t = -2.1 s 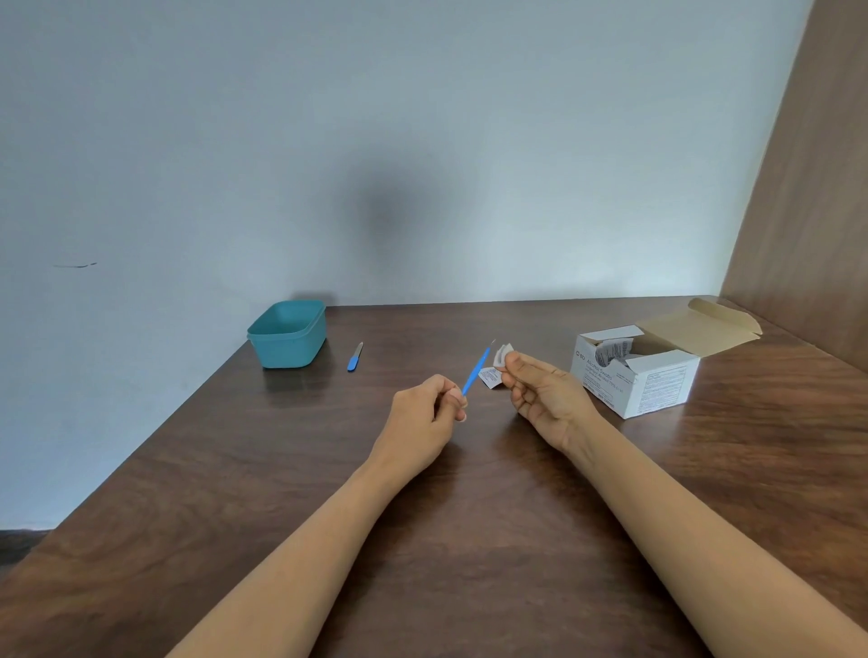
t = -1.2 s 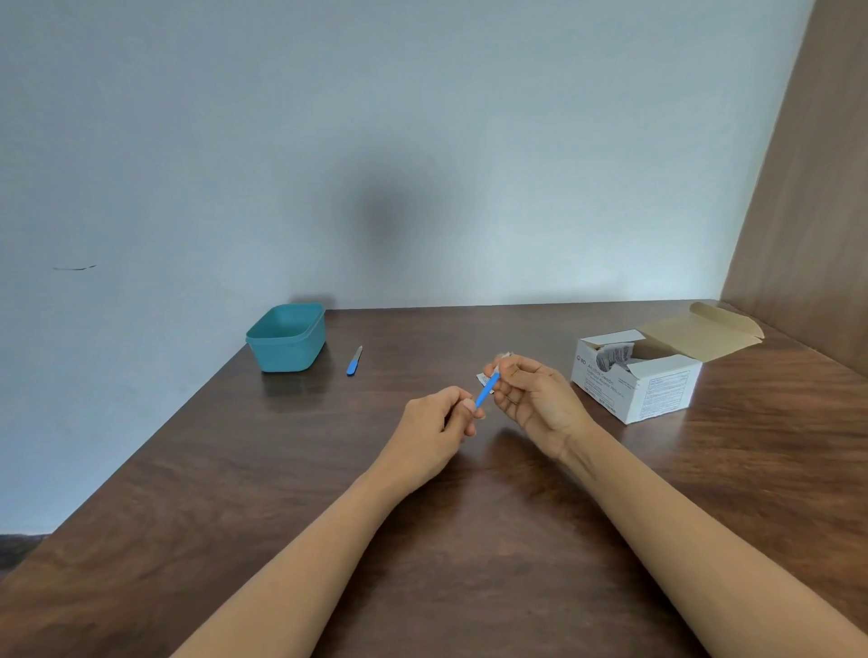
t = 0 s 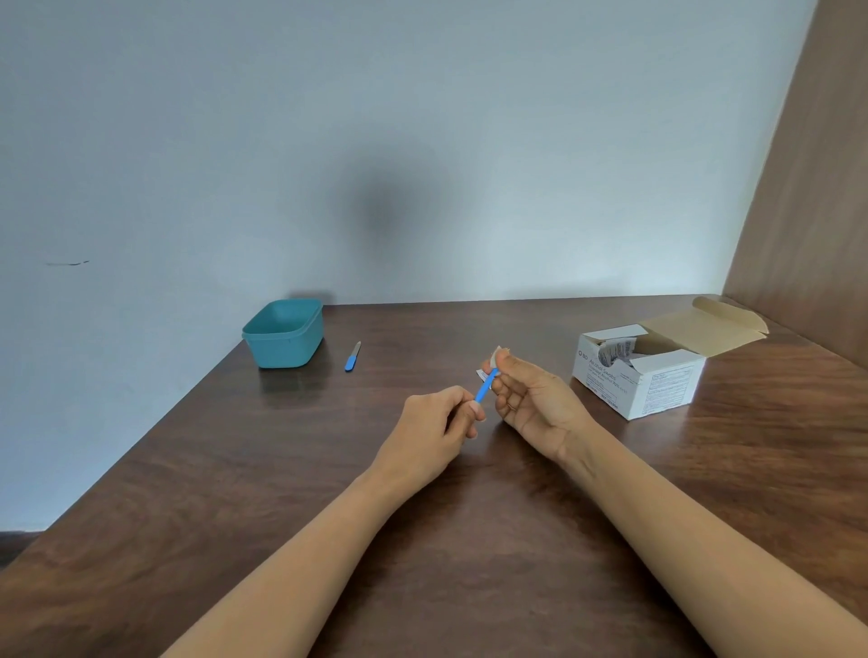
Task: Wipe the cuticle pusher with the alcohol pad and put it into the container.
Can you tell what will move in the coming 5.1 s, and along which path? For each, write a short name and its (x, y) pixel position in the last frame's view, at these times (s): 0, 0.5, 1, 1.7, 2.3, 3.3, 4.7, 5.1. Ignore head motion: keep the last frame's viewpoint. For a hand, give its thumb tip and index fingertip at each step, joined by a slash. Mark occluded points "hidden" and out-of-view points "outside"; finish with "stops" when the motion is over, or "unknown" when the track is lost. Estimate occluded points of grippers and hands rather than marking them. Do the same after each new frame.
white alcohol pad: (495, 357) (496, 357) (486, 361) (513, 338) (491, 348) (487, 358) (480, 361) (492, 354)
right hand: (492, 351)/(488, 358) (494, 353)/(487, 358) (484, 359)/(477, 363) (511, 334)/(494, 349) (491, 350)/(479, 344) (487, 353)/(476, 358) (480, 364)/(469, 357) (489, 351)/(481, 355)

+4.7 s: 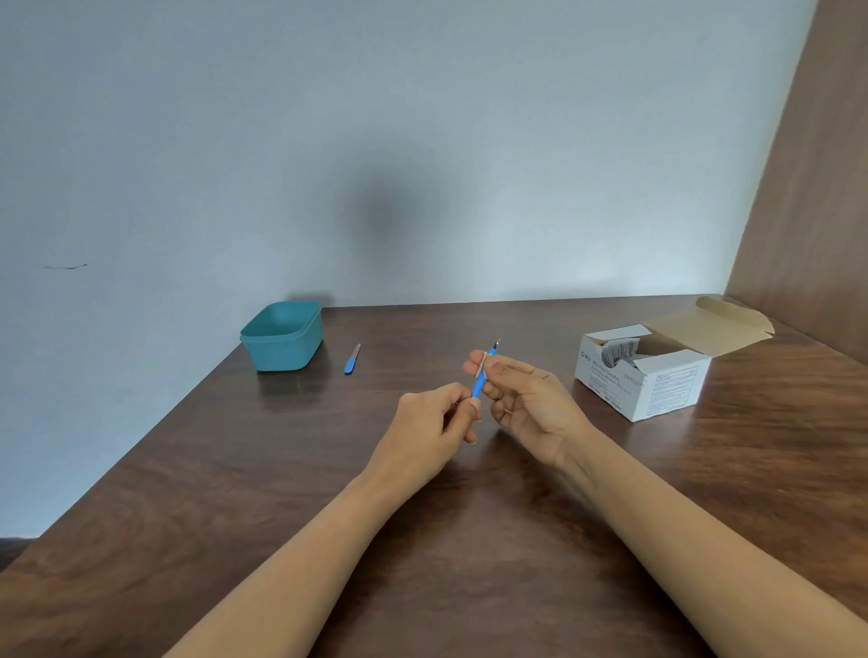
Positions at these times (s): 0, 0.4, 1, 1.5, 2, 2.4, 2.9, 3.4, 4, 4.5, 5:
blue cuticle pusher: (479, 387) (481, 386) (484, 391) (483, 392) (476, 389) (482, 394) (472, 387) (485, 388) (485, 385) (474, 378) (460, 395)
white alcohol pad: (481, 364) (494, 356) (494, 354) (494, 359) (472, 377) (488, 370) (469, 378) (498, 356) (493, 359) (466, 383) (450, 395)
left hand: (475, 397)/(480, 416) (471, 400)/(482, 419) (475, 402)/(482, 422) (477, 401)/(482, 421) (471, 401)/(469, 420) (481, 402)/(473, 417) (472, 400)/(457, 415) (480, 398)/(478, 410) (483, 399)/(474, 412) (476, 401)/(461, 415) (440, 361)/(471, 368)
right hand: (481, 367)/(471, 360) (490, 354)/(482, 358) (489, 356)/(487, 352) (489, 359)/(481, 353) (465, 373)/(463, 375) (483, 361)/(486, 368) (466, 374)/(464, 381) (494, 352)/(492, 357) (489, 355)/(488, 361) (460, 379)/(459, 385) (446, 395)/(438, 400)

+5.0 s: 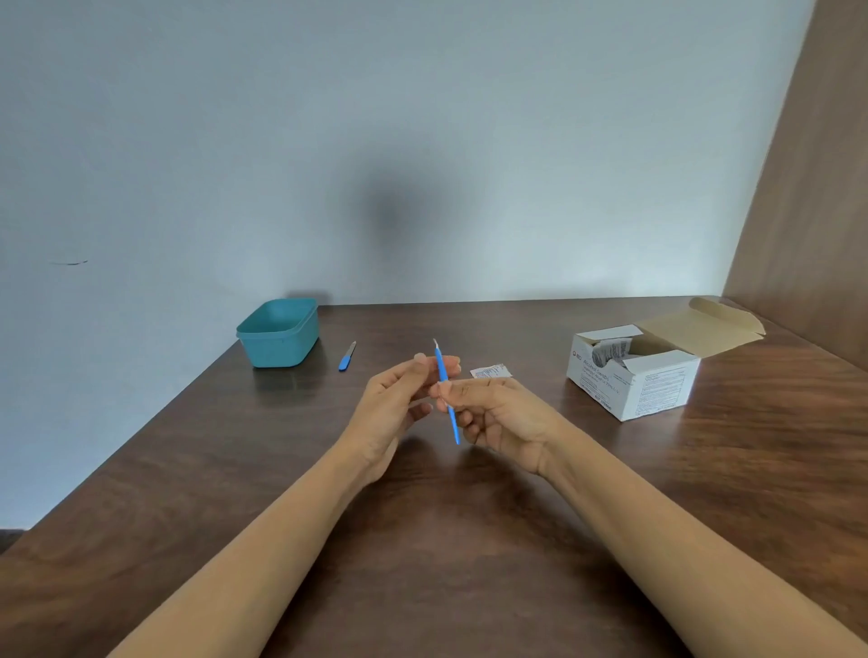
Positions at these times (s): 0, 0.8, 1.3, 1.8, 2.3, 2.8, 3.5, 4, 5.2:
blue cuticle pusher: (448, 392) (418, 381) (416, 376) (418, 374) (421, 379) (439, 390) (474, 375) (489, 394) (481, 390)
white alcohol pad: (438, 392) (425, 414) (430, 410) (434, 405) (441, 409) (440, 403) (467, 373) (507, 351) (513, 351)
left hand: (429, 358)/(460, 365) (420, 351)/(421, 355) (415, 346)/(418, 361) (406, 347)/(421, 348) (417, 350)/(419, 370) (436, 362)/(433, 389) (477, 405)/(480, 428) (479, 418)/(482, 442) (460, 409)/(466, 436)
right hand: (434, 392)/(426, 397) (421, 412)/(425, 420) (427, 408)/(430, 414) (427, 406)/(428, 411) (437, 409)/(440, 409) (438, 401)/(437, 400) (463, 372)/(462, 371) (492, 350)/(503, 348) (504, 350)/(528, 350)

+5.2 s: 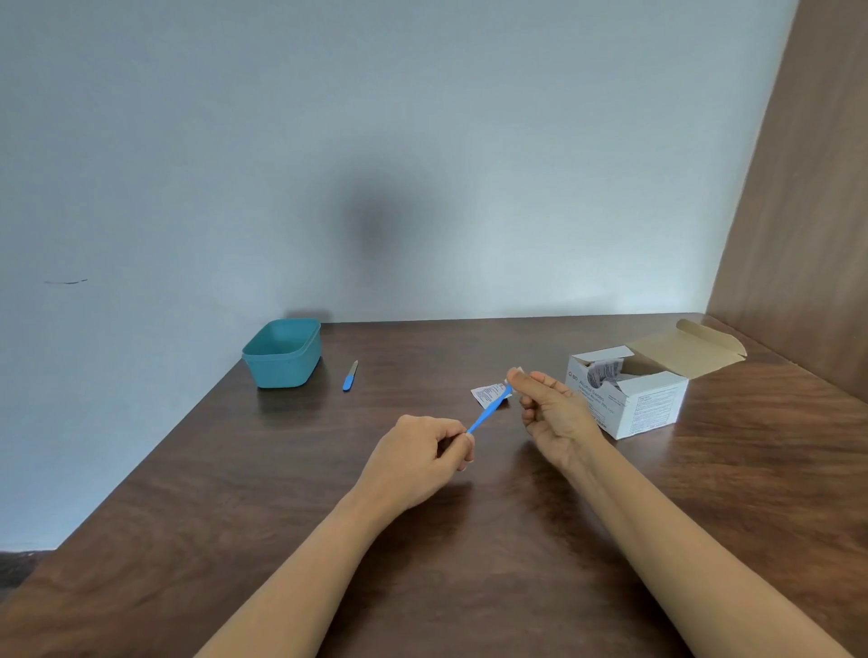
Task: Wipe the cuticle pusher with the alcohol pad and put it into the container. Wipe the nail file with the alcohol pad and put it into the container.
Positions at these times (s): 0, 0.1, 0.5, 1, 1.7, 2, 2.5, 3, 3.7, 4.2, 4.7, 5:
blue cuticle pusher: (486, 414) (482, 415) (480, 413) (419, 390) (254, 323) hidden hidden hidden hidden hidden hidden hidden
white alcohol pad: (514, 374) (515, 371) (517, 375) (507, 379) (390, 371) (389, 370) (387, 371) (386, 371) (386, 372) (397, 363) (405, 356) (420, 355)
metal nail file with blue handle: (350, 376) (350, 376) (350, 376) (350, 376) (350, 376) (350, 376) (350, 376) (350, 376) (350, 376) (350, 376) (364, 372) (380, 369)
left hand: (466, 433)/(472, 458) (463, 431)/(468, 455) (456, 436)/(459, 457) (407, 411)/(413, 436) (239, 319)/(232, 347) (251, 327)/(244, 331) (256, 340)/(255, 328) (257, 344)/(260, 331) (252, 346)/(257, 337) (344, 320)/(332, 331) (350, 370)/(353, 370) (368, 373)/(372, 372)
right hand: (506, 374)/(528, 374) (507, 371)/(523, 375) (506, 375)/(526, 376) (510, 377)/(518, 377) (389, 365)/(398, 364) (390, 366)/(395, 364) (387, 366)/(393, 364) (385, 366)/(392, 365) (387, 366)/(393, 364) (397, 357)/(403, 357) (407, 353)/(414, 352) (419, 352)/(425, 349)

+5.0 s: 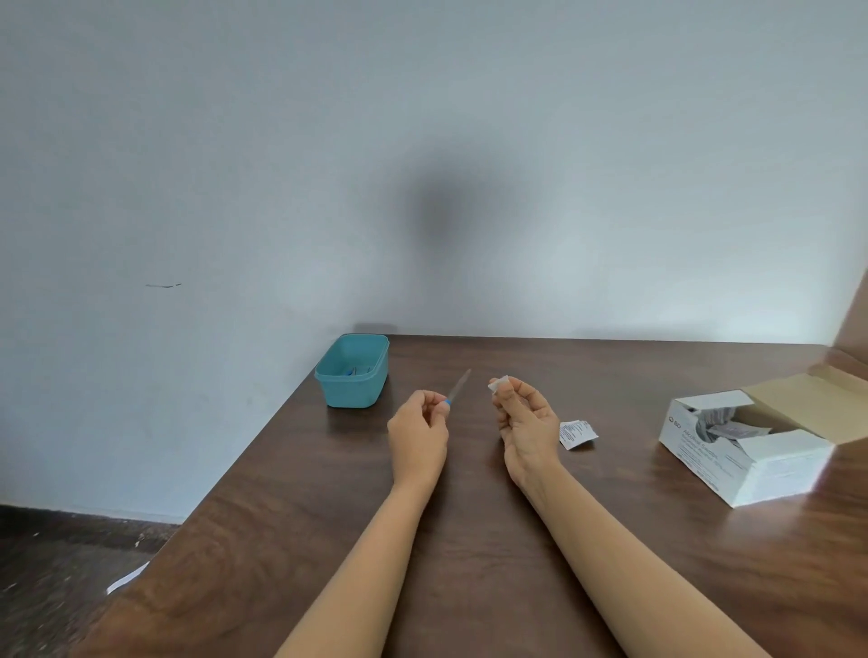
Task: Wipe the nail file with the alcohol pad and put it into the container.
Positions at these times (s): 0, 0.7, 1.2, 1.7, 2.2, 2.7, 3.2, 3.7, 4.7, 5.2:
white alcohol pad: (498, 385) (553, 433) (552, 431) (564, 430) (560, 428) (565, 428) (560, 430) (549, 441) (550, 432) (536, 442)
metal nail file with blue handle: (453, 395) (513, 456) (521, 457) (537, 460) (538, 461) (537, 459) (535, 457) (538, 454) (547, 450) (544, 444)
left hand: (441, 400)/(445, 399) (505, 459)/(507, 457) (515, 455)/(519, 456) (530, 462)/(533, 462) (534, 463)/(536, 461) (531, 461)/(532, 461) (530, 461)/(532, 460) (527, 460)/(531, 477) (540, 460)/(550, 488) (537, 459)/(550, 490)
right hand: (498, 383)/(503, 380) (550, 446)/(549, 428) (550, 444)/(552, 427) (553, 432)/(558, 430) (558, 428)/(554, 419) (558, 423)/(558, 425) (548, 432)/(553, 432) (538, 444)/(541, 445) (559, 432)/(540, 424) (540, 444)/(539, 437)

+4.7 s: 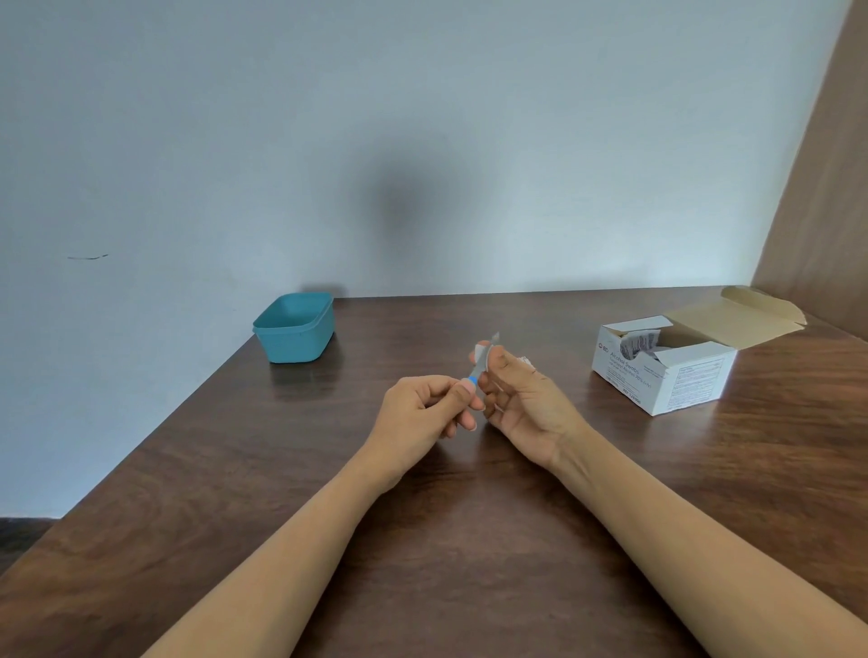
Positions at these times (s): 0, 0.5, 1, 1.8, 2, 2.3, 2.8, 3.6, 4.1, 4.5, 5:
white alcohol pad: (481, 354) (469, 366) (467, 374) (464, 369) (471, 368) (471, 365) (464, 377) (492, 357) (493, 356) (511, 342) (467, 371)
metal nail file with blue handle: (477, 370) (475, 365) (471, 371) (466, 366) (472, 368) (472, 370) (471, 372) (481, 380) (480, 381) (477, 373) (443, 351)
left hand: (471, 380)/(482, 406) (468, 379)/(482, 408) (466, 386)/(469, 404) (462, 381)/(464, 399) (469, 384)/(470, 402) (467, 384)/(470, 403) (468, 387)/(469, 406) (477, 391)/(478, 410) (476, 389)/(477, 407) (462, 383)/(473, 397) (443, 371)/(453, 365)
right hand: (488, 352)/(473, 349) (472, 367)/(472, 362) (460, 372)/(476, 368) (467, 377)/(467, 367) (465, 373)/(480, 363) (468, 366)/(479, 358) (466, 374)/(474, 368) (488, 355)/(492, 351) (490, 353)/(503, 349) (510, 342)/(518, 342) (467, 375)/(472, 366)

